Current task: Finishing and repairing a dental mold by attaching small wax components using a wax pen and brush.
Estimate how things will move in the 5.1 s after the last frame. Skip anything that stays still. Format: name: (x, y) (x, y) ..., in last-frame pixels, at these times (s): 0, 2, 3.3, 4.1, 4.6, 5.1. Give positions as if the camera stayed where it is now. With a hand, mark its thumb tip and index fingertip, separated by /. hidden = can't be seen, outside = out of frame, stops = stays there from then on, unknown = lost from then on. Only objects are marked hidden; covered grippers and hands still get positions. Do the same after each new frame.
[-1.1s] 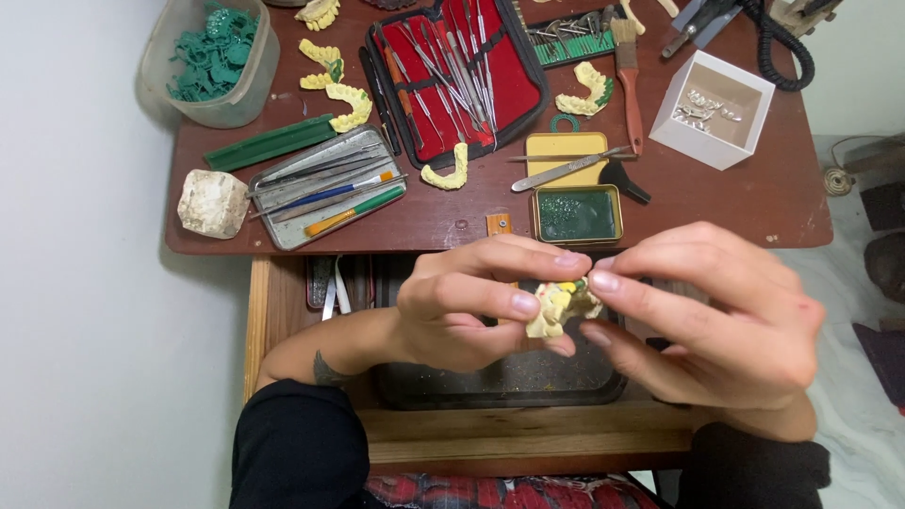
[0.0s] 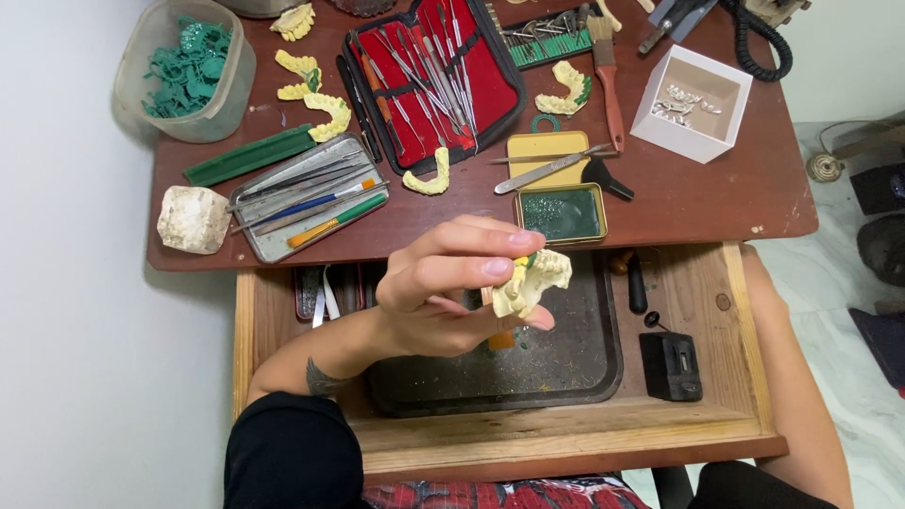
yellow dental mold with green wax: (532, 283) (499, 227) (503, 179) (504, 184) (503, 242) (494, 285)
green and blue electric wax pen: hidden (863, 223) (669, 210) (668, 210) (800, 207) (802, 251)
left hand: (547, 325)/(503, 270) (516, 278)/(469, 196) (524, 205)/(482, 164) (527, 211)/(480, 162) (527, 286)/(466, 226) (522, 340)/(451, 268)
right hand: (740, 233)/(742, 238) (874, 246)/(876, 203) (641, 207)/(656, 197) (641, 207)/(654, 197) (787, 232)/(796, 184) (803, 292)/(804, 228)

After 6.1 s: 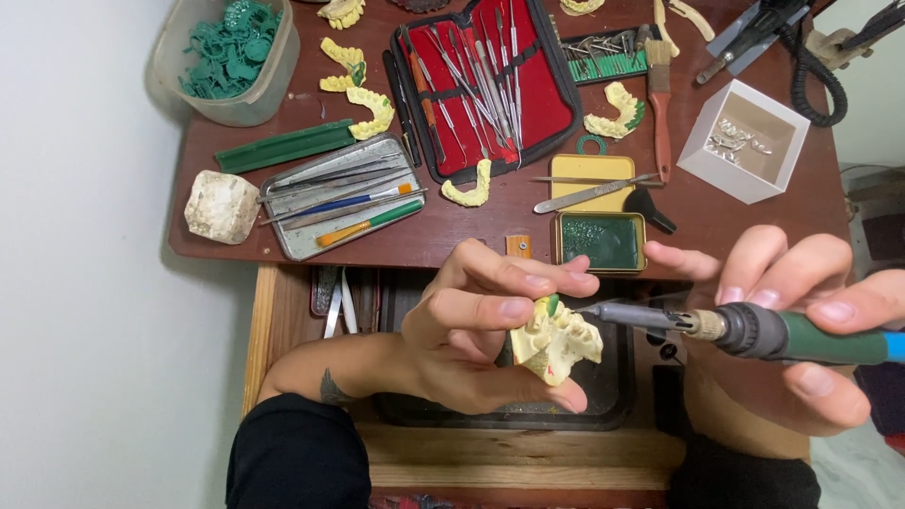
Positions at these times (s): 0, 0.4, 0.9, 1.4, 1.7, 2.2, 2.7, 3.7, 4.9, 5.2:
yellow dental mold with green wax: (556, 341) (560, 344) (559, 347) (559, 350) (559, 351) (559, 352) (560, 353) (559, 347) (558, 207) (561, 205)
green and blue electric wax pen: (803, 336) (793, 341) (791, 341) (791, 343) (793, 342) (794, 344) (793, 344) (828, 342) (717, 265) (710, 257)
left hand: (572, 402)/(521, 316) (573, 408)/(529, 317) (569, 420)/(529, 317) (571, 423)/(534, 319) (569, 422)/(534, 319) (572, 424)/(531, 322) (573, 425)/(534, 324) (568, 417)/(534, 302) (566, 211)/(560, 183) (566, 209)/(570, 184)
right hand: (805, 365)/(821, 324) (790, 367)/(813, 330) (792, 369)/(810, 329) (788, 368)/(811, 332) (794, 369)/(809, 332) (793, 373)/(815, 332) (795, 374)/(813, 335) (828, 375)/(840, 333) (703, 266)/(722, 255) (696, 257)/(715, 246)

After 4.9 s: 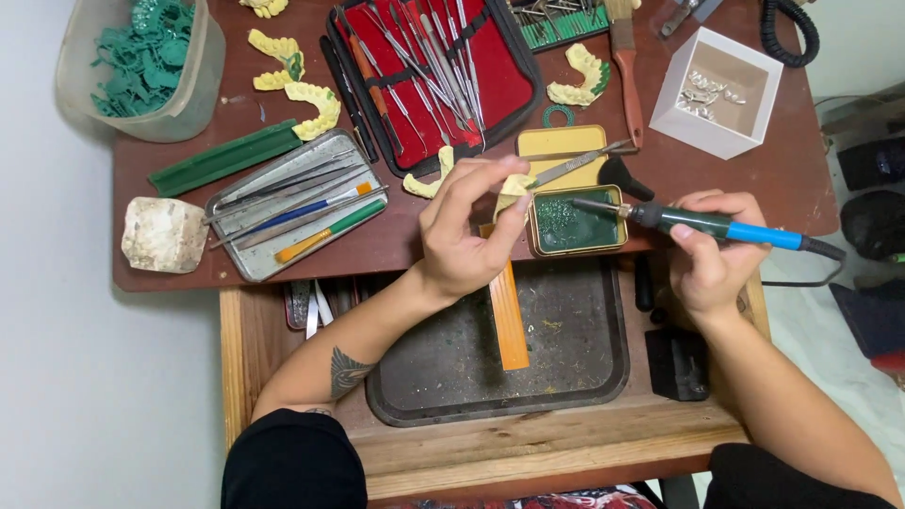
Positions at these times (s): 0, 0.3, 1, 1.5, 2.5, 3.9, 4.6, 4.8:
yellow dental mold with green wax: (515, 191) (520, 186) (527, 191) (523, 195) (525, 217) stops
green and blue electric wax pen: (693, 223) (685, 216) (685, 213) (696, 216) (682, 253) stops
left hand: (525, 194)/(513, 165) (526, 189)/(526, 162) (531, 196)/(531, 170) (531, 198)/(528, 172) (534, 209)/(514, 193) stops
right hand: (679, 226)/(697, 212) (670, 217)/(689, 203) (671, 214)/(690, 202) (690, 218)/(710, 203) (660, 270)/(689, 237) stops

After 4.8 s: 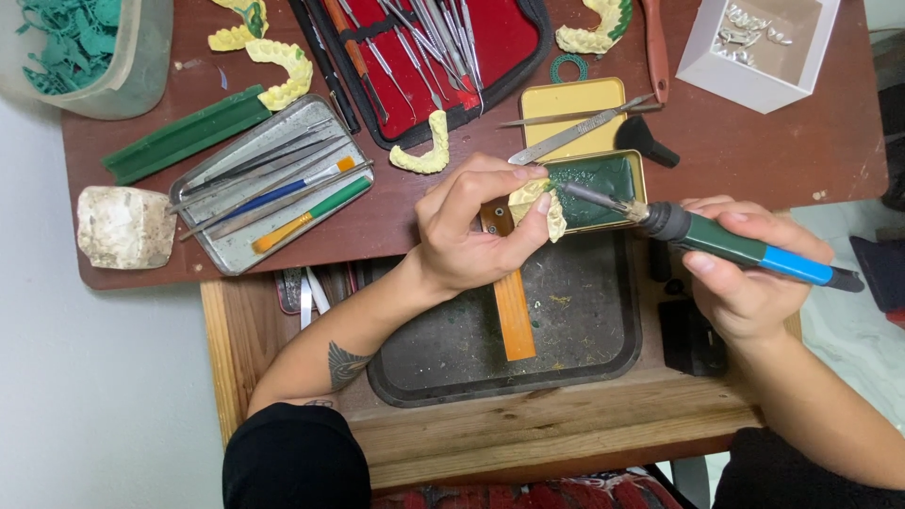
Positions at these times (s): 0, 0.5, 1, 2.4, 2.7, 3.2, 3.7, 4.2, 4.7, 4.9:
yellow dental mold with green wax: (537, 206) (538, 206) (538, 206) (543, 209) (540, 176) (543, 171) (545, 173) (548, 175) (554, 185) (568, 241)
green and blue electric wax pen: (714, 239) (712, 237) (714, 237) (761, 263) (743, 205) (726, 201) (723, 202) (766, 215) (758, 231) (819, 278)
left hand: (548, 196)/(525, 179) (546, 197)/(523, 180) (547, 196)/(524, 179) (548, 214)/(536, 195) (541, 188)/(524, 157) (542, 175)/(539, 151) (547, 176)/(547, 148) (549, 178)/(547, 152) (555, 187)/(548, 156) (571, 246)/(561, 207)
right hand: (687, 256)/(724, 223) (687, 256)/(722, 223) (688, 255)/(723, 223) (729, 287)/(768, 246) (730, 212)/(755, 191) (715, 202)/(738, 188) (712, 199)/(732, 188) (750, 225)/(774, 196) (737, 250)/(768, 213) (795, 302)/(819, 256)

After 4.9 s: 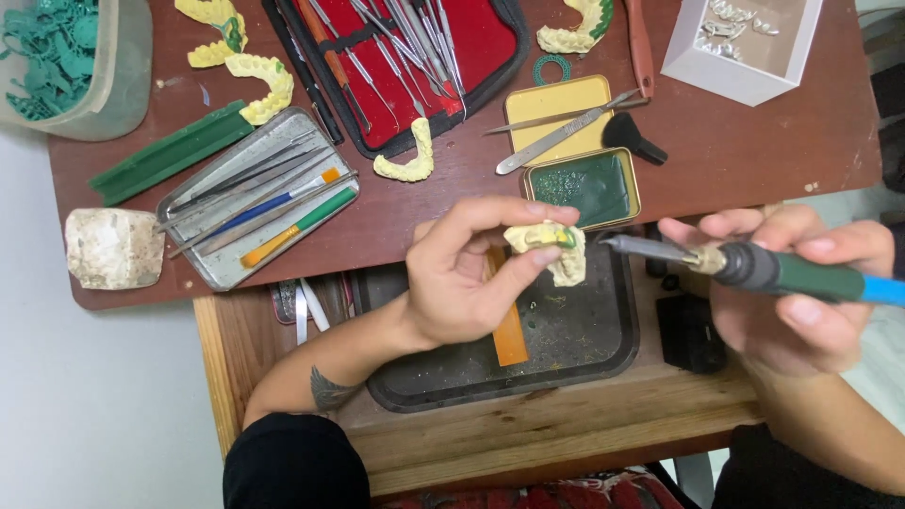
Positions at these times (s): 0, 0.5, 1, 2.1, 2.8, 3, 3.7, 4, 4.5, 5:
yellow dental mold with green wax: (552, 247) (554, 301) (557, 304) (559, 309) (561, 314) (560, 314) (558, 317) (563, 327) (556, 329) (554, 335)
green and blue electric wax pen: (806, 277) (831, 342) (816, 346) (813, 346) (810, 346) (809, 346) (825, 350) (829, 350) (844, 341) (862, 317)
left hand: (554, 251)/(542, 214) (558, 311)/(533, 278) (559, 311)/(538, 279) (558, 316)/(537, 286) (559, 326)/(535, 285) (556, 326)/(535, 287) (535, 291)/(533, 308) (545, 324)/(538, 327) (537, 319)/(533, 331) (554, 339)/(531, 327)
right hand: (783, 301)/(805, 255) (809, 367)/(849, 331) (792, 375)/(837, 333) (791, 370)/(835, 334) (784, 371)/(839, 338) (783, 373)/(837, 338) (800, 380)/(848, 340) (803, 382)/(850, 341) (822, 374)/(865, 331) (838, 349)/(881, 302)

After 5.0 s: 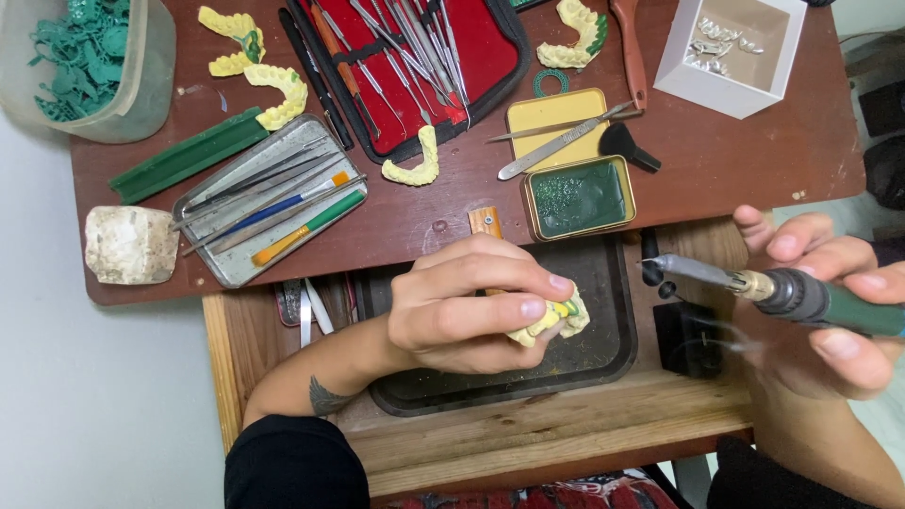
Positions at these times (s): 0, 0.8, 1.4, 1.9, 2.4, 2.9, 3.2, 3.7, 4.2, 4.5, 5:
yellow dental mold with green wax: (556, 317) (518, 177) (548, 186) (549, 191) (549, 209) (553, 239) (554, 241) (542, 224) (541, 246) (541, 252) (541, 254)
green and blue electric wax pen: (846, 307) (749, 210) (722, 206) (723, 207) (775, 228) (738, 254) (738, 250) (785, 279) (761, 305) (751, 305) (747, 306)
left hand: (556, 323)/(535, 306) (507, 170)/(492, 141) (546, 221)/(524, 160) (545, 224)/(519, 168) (549, 242)/(521, 182) (550, 265)/(533, 199) (552, 266)/(533, 200) (546, 230)/(542, 158) (550, 239)/(549, 208) (552, 243)/(542, 216) (554, 246)/(543, 219)
right hand: (825, 340)/(861, 291) (737, 215)/(759, 198) (706, 203)/(726, 194) (708, 204)/(731, 196) (763, 241)/(788, 211) (718, 276)/(742, 238) (720, 273)/(741, 234) (765, 304)/(796, 263) (741, 326)/(779, 291) (728, 328)/(771, 294) (723, 329)/(766, 292)

